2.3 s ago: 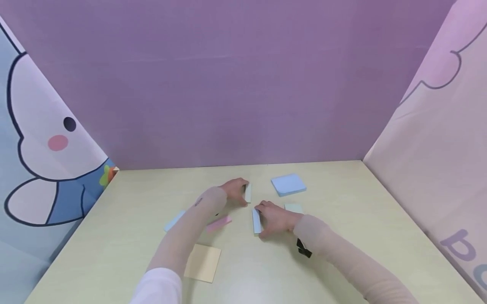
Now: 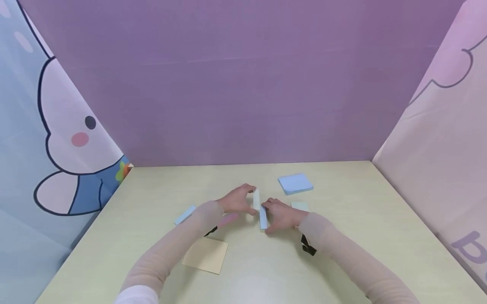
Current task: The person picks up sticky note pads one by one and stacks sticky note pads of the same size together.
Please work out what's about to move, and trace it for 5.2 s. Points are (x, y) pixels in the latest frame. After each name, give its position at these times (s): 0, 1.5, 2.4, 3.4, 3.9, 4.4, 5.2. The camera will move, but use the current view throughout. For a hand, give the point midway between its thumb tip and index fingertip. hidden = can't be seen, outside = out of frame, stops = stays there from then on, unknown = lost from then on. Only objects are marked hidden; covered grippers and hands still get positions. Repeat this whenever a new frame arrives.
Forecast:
narrow pale green sticky note pad: (256, 199) (262, 211) (263, 215) stops
left hand: (255, 200) (261, 212) (263, 217) stops

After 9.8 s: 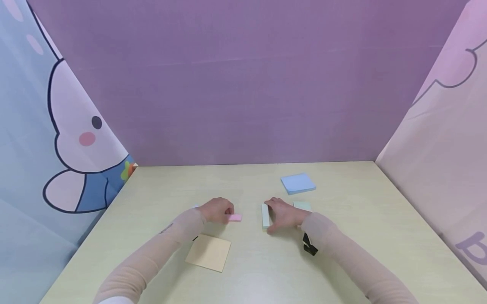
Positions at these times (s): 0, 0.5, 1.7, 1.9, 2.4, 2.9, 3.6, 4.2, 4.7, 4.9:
left hand: (228, 220) (231, 220) (239, 218) stops

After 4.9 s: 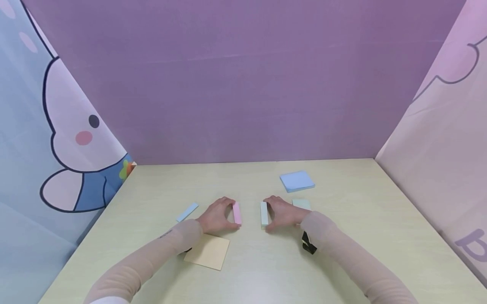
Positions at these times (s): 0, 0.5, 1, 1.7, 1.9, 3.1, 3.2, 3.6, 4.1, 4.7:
narrow pink sticky note pad: (237, 213) (237, 213) (241, 210) (251, 208) (256, 205) (264, 210) stops
left hand: (236, 214) (237, 214) (240, 211) (250, 209) (255, 207) (264, 212) stops

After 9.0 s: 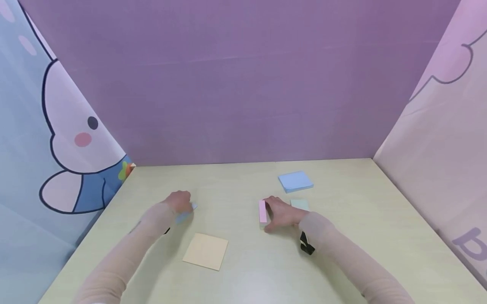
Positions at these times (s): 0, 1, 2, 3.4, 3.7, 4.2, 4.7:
narrow light blue sticky note pad: (186, 214) (194, 208) (196, 208) (202, 207) (203, 207) (205, 206) (207, 203)
left hand: (189, 207) (195, 209) (192, 209) (199, 209) (200, 209) (203, 208) (205, 205)

